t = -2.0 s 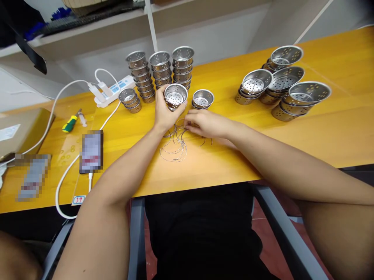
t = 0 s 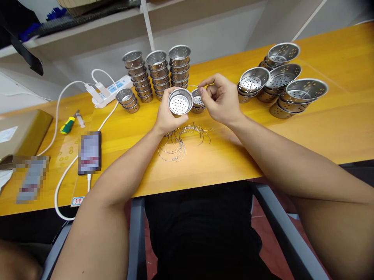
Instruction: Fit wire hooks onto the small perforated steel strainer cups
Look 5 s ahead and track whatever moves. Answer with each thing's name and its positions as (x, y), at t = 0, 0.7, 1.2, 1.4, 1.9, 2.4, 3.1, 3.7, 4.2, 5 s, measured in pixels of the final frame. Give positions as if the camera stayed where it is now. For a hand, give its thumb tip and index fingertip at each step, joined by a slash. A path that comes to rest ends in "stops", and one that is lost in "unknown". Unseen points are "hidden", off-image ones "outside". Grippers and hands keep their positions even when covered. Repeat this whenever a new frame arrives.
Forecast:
thin curved wire hook: (196, 86) (196, 85) (196, 85) (196, 86) (194, 87) (192, 93) (194, 92) (190, 97) (188, 103) (189, 105)
left hand: (191, 113)/(179, 87) (191, 110)/(178, 88) (191, 110)/(178, 89) (189, 109)/(175, 86) (191, 113)/(179, 89) (192, 116)/(180, 92) (192, 115)/(181, 94) (198, 122)/(186, 95) (192, 117)/(186, 99) (195, 119)/(188, 98)
right hand: (198, 89)/(198, 90) (198, 88)/(199, 89) (199, 88)/(200, 89) (198, 88)/(200, 89) (195, 92)/(200, 91) (189, 97)/(195, 97) (190, 96)/(197, 96) (186, 100)/(192, 100) (191, 114)/(193, 107) (190, 119)/(194, 111)

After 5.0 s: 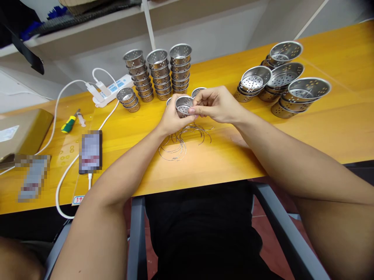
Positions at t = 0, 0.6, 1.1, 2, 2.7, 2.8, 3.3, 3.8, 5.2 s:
small perforated steel strainer cup: (185, 107) (179, 104) (186, 107) (227, 111) (231, 108) stops
small perforated steel strainer cup: hidden hidden hidden (175, 105) (170, 98) (170, 98) (172, 98) (172, 96) (175, 98)
left hand: (196, 119)/(188, 97) (192, 114)/(181, 93) (198, 120)/(185, 91) (180, 113)/(168, 94) (181, 103)/(164, 91) (181, 102)/(163, 91) (179, 104)/(165, 92) (182, 102)/(166, 89) (186, 107)/(170, 84)
right hand: (190, 118)/(195, 111) (189, 111)/(187, 109) (185, 122)/(180, 100) (225, 115)/(226, 110) (191, 135)/(194, 136) (186, 135)/(188, 132) (178, 132)/(177, 132) (179, 125)/(181, 125) (188, 132)/(186, 131)

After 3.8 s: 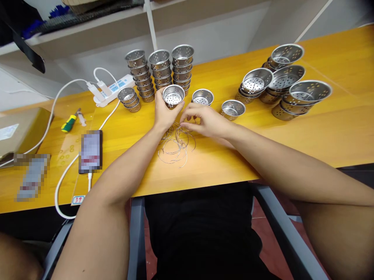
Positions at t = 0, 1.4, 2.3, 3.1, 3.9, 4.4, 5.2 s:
small perforated steel strainer cup: (174, 96) (177, 98) (178, 99) (191, 106) (187, 106) (187, 106) (182, 102)
thin curved wire hook: (182, 129) (185, 127) (203, 110) (195, 99) (192, 105) (192, 104) (189, 103)
left hand: (183, 103)/(168, 89) (188, 108)/(173, 84) (188, 108)/(176, 87) (201, 122)/(191, 93) (196, 117)/(192, 96) (197, 117)/(191, 97) (190, 113)/(183, 88)
right hand: (181, 125)/(182, 126) (190, 132)/(188, 131) (196, 102)/(198, 101) (190, 101)/(196, 100) (193, 110)/(197, 104) (193, 112)/(196, 109) (189, 114)/(186, 102)

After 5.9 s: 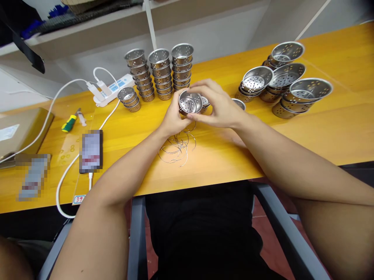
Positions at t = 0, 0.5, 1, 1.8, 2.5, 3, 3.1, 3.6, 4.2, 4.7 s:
small perforated steel strainer cup: (240, 106) (240, 106) (234, 112) (236, 112) (238, 111) (238, 111) (238, 111) hidden hidden hidden
small perforated steel strainer cup: (191, 103) (238, 94) (241, 102) (245, 100) stops
small perforated steel strainer cup: (205, 100) (205, 100) (205, 100) (200, 94) (172, 96) (175, 99) (175, 98) (175, 98) (186, 108) (178, 101)
thin curved wire hook: hidden hidden hidden hidden hidden (179, 130) (180, 127) (193, 114) (202, 98) (193, 102)
left hand: (195, 117)/(187, 85) (191, 113)/(182, 84) (191, 112)/(183, 86) (194, 116)/(184, 87) (181, 102)/(169, 89) (185, 103)/(176, 95) (185, 104)/(175, 94) (185, 103)/(176, 96) (188, 115)/(192, 105) (182, 103)/(184, 101)
right hand: (187, 119)/(181, 96) (229, 104)/(230, 87) (229, 113)/(231, 93) (190, 108)/(193, 79) (187, 144)/(181, 126) (181, 130)/(182, 131) (181, 128)/(183, 129) (191, 104)/(195, 105) (202, 87)/(204, 91) (195, 96)/(196, 100)

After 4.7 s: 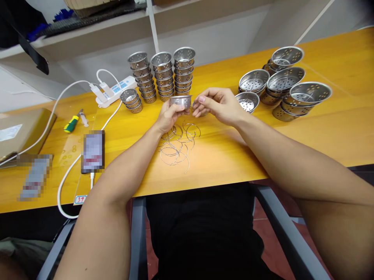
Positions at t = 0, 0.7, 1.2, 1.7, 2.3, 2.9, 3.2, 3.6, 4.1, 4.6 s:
small perforated steel strainer cup: (181, 103) (176, 98) (183, 107) (184, 104) (187, 108) (186, 102) (185, 101) (191, 107) (191, 107) (188, 108)
thin curved wire hook: (196, 104) (195, 104) (197, 100) (199, 97) (198, 104) (207, 88) (207, 83) (198, 97) (199, 99) (198, 106)
left hand: (185, 104)/(186, 103) (176, 95)/(181, 101) (187, 112)/(187, 107) (185, 107)/(192, 101) (189, 111)/(194, 105) (191, 117)/(187, 90) (191, 114)/(185, 88) (197, 120)/(190, 93) (202, 123)/(193, 94) (199, 116)/(191, 101)
right hand: (197, 98)/(198, 102) (195, 96)/(199, 98) (198, 98)/(202, 94) (200, 96)/(205, 92) (196, 108)/(196, 104) (201, 93)/(207, 94) (201, 91)/(205, 89) (196, 101)/(197, 99) (193, 101)/(196, 99) (195, 104)/(195, 105)

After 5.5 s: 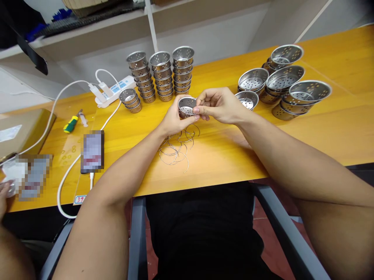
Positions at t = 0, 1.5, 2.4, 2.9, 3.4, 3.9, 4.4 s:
small perforated steel strainer cup: hidden hidden (236, 114) (244, 114) (255, 111) stops
small perforated steel strainer cup: (248, 100) (248, 100) (248, 100) (248, 108) (261, 106) stops
small perforated steel strainer cup: (188, 108) (197, 103) (248, 99) (261, 99) (274, 95) stops
small perforated steel strainer cup: (201, 107) (201, 107) (201, 107) (201, 107) (201, 107) (187, 104) (173, 99)
left hand: (199, 120)/(191, 99) (199, 124)/(189, 91) (192, 117)/(189, 99) (191, 116)/(190, 100) (191, 115)/(191, 101) (194, 117)/(183, 92) (179, 100)/(169, 91)
right hand: (194, 116)/(198, 110) (192, 117)/(189, 90) (242, 108)/(245, 85) (253, 108)/(254, 88) (246, 100)/(247, 81) (188, 110)/(186, 108) (195, 136)/(184, 130)

